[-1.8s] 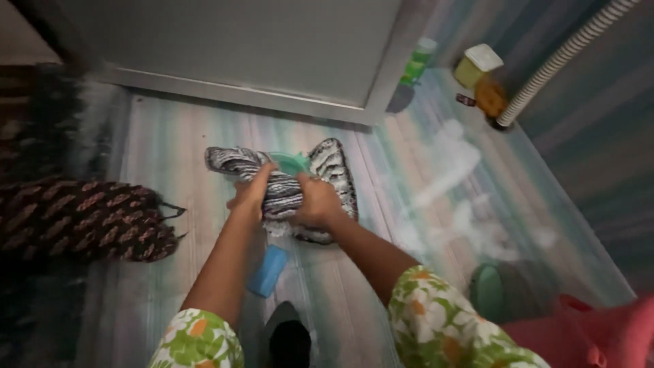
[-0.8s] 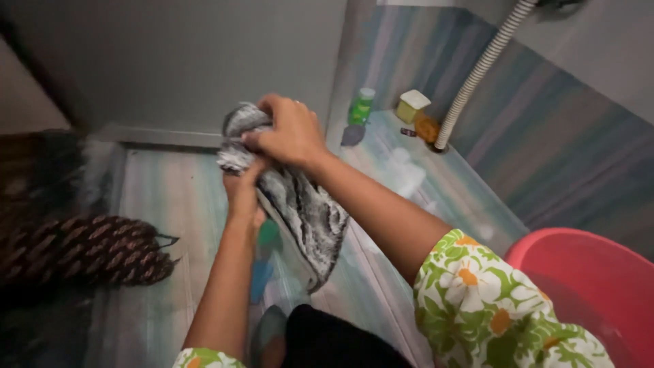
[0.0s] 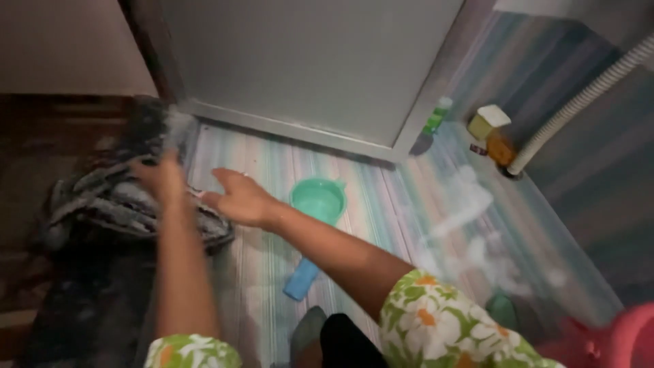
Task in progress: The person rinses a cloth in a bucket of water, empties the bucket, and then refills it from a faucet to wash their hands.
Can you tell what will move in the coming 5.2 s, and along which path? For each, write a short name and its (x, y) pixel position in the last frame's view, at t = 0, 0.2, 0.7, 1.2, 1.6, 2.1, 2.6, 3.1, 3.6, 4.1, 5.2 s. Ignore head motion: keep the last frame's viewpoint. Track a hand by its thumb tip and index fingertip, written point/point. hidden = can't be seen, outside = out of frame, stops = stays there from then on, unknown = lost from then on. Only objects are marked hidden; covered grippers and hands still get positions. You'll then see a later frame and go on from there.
black and white striped cloth: (131, 202) (158, 207) (158, 207) (158, 207) (158, 207) (158, 207) (158, 207) (158, 207) hidden hidden hidden
green plastic mug: (318, 201) (318, 201) (318, 201) (318, 201) (344, 206) (424, 240) (479, 268) (487, 231) (522, 203) (624, 200) outside
left hand: (173, 150)/(131, 162) (254, 158)/(225, 157) (321, 197)/(301, 183) (293, 213)/(275, 215) (307, 218)/(303, 220) (361, 233)/(355, 235) (417, 214)/(400, 217) (454, 186)/(431, 189) (494, 147)/(462, 148) (582, 123)/(537, 135) (563, 318)/(557, 318)
right hand: (202, 197)/(214, 170) (270, 188)/(277, 170) (326, 211)/(330, 202) (329, 230)/(332, 207) (347, 242)/(353, 209) (386, 264)/(390, 255) (428, 233)/(434, 244) (467, 201)/(455, 218) (501, 170)/(492, 194) (575, 161)/(583, 183) outside/(606, 364)

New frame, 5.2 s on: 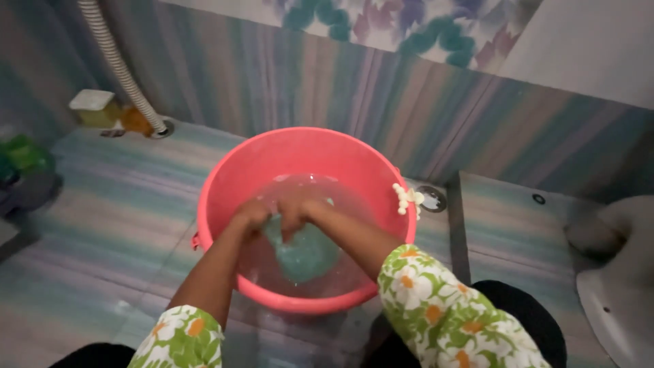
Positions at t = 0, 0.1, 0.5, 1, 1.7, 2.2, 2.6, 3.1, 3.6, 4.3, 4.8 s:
green plastic mug: (304, 248) (306, 253) (303, 262) (294, 195) (247, 121) (260, 123) (281, 158) (300, 197) (296, 205) (318, 202) (302, 128)
left hand: (271, 209)/(270, 211) (273, 215)/(275, 214) (281, 215)/(281, 210) (258, 149)/(255, 167) (188, 113)/(222, 123) (197, 108)/(235, 123) (242, 125)/(255, 132) (272, 166)/(281, 157) (281, 191)/(276, 185) (289, 190)/(283, 195) (248, 116)/(269, 121)
right hand: (288, 240)/(291, 221) (290, 249)/(286, 230) (290, 253)/(288, 240) (277, 179)/(293, 172) (192, 106)/(221, 82) (207, 107)/(236, 84) (255, 143)/(282, 128) (305, 174)/(315, 145) (311, 198)/(317, 192) (322, 178)/(333, 183) (281, 88)/(302, 89)

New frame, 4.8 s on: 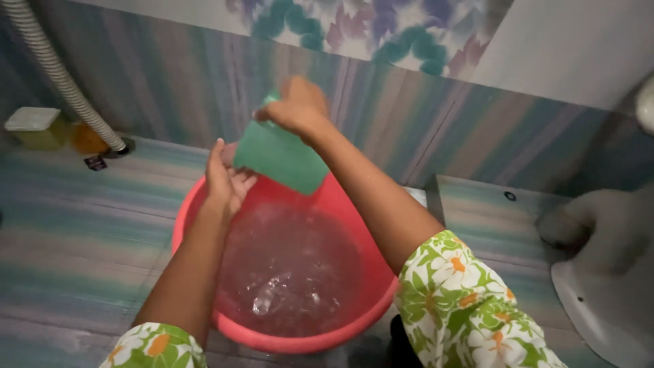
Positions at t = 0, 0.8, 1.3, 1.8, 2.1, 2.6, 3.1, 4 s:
green plastic mug: (281, 153) (249, 124) (276, 164) (304, 230) (291, 242) (277, 215) (276, 148) (227, 103)
left hand: (223, 142)/(245, 145) (210, 154)/(250, 163) (253, 178)/(259, 183) (266, 245)/(265, 239) (261, 254)/(261, 250) (240, 199)/(243, 207) (218, 152)/(253, 166) (257, 171)/(250, 156)
right hand: (258, 115)/(279, 115) (216, 165)/(224, 150) (264, 158)/(291, 158) (271, 238)/(284, 226) (273, 259)/(280, 249) (285, 190)/(290, 199) (267, 115)/(283, 123) (215, 155)/(214, 144)

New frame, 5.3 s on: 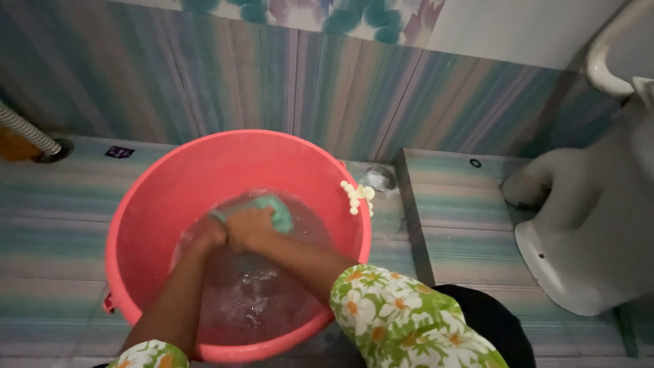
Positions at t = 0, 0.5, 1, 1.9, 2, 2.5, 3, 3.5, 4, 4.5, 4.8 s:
green plastic mug: (261, 218) (244, 236) (223, 155) (171, 123) (168, 114) (163, 82) (242, 148) (289, 241) (276, 251) (258, 165) (225, 122)
left hand: (226, 227)/(219, 223) (218, 212)/(213, 217) (160, 143)/(168, 147) (117, 147)/(138, 160) (115, 143)/(139, 158) (151, 132)/(163, 129) (198, 135)/(204, 151) (239, 199)/(231, 206) (242, 208)/(234, 212) (206, 151)/(227, 169) (167, 135)/(228, 144)
right hand: (232, 239)/(237, 230) (244, 207)/(251, 210) (233, 122)/(245, 135) (105, 119)/(135, 103) (106, 123)/(130, 105) (142, 125)/(139, 114) (204, 129)/(229, 125) (251, 228)/(266, 216) (268, 220)/(275, 217) (262, 133)/(276, 141) (190, 84)/(226, 84)

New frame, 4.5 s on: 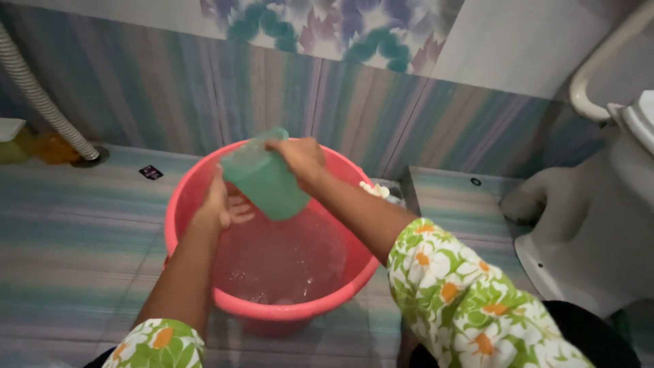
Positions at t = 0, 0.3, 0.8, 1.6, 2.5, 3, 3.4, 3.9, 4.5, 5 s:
green plastic mug: (266, 177) (240, 137) (215, 111) (283, 174) (278, 252) (268, 159) (232, 131) (218, 108) (242, 116) (273, 186)
left hand: (218, 165)/(235, 182) (186, 149)/(238, 159) (180, 161)/(228, 148) (250, 176)/(248, 179) (259, 216)/(256, 212) (228, 147)/(241, 159) (185, 139)/(214, 144) (179, 143)/(210, 142) (200, 137)/(228, 137) (237, 176)/(238, 182)
right hand: (270, 148)/(282, 156) (213, 104)/(242, 105) (164, 139)/(180, 122) (271, 143)/(290, 143) (266, 230)/(279, 226) (280, 129)/(292, 139) (206, 98)/(230, 96) (172, 122)/(190, 109) (199, 122)/(215, 118) (260, 148)/(273, 149)

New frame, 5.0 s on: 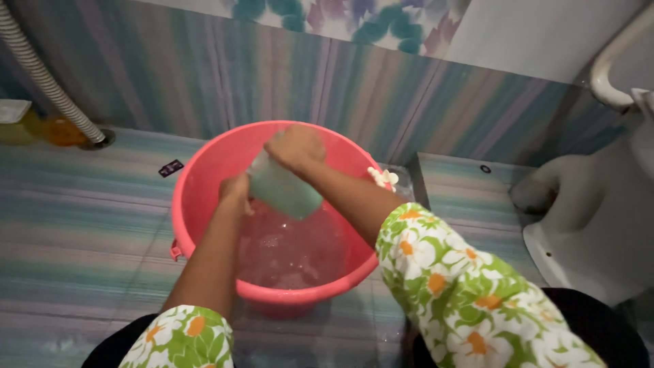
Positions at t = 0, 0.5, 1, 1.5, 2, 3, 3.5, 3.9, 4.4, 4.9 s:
green plastic mug: (286, 184) (291, 244) (276, 261) (275, 161) (244, 124) (271, 120) (286, 210) (301, 231) (279, 236) (270, 138)
left hand: (248, 171)/(248, 177) (264, 232)/(261, 215) (264, 221)/(260, 221) (220, 138)/(235, 142) (186, 140)/(229, 131) (235, 138)/(246, 147) (253, 188)/(253, 192) (239, 206)/(240, 207) (239, 193)/(239, 197) (221, 125)/(240, 137)
right hand: (274, 144)/(286, 146) (263, 240)/(271, 230) (266, 225)/(275, 231) (284, 129)/(297, 140) (204, 101)/(231, 95) (242, 107)/(263, 105) (282, 182)/(295, 185) (276, 239)/(276, 232) (282, 210)/(291, 214) (266, 112)/(282, 125)

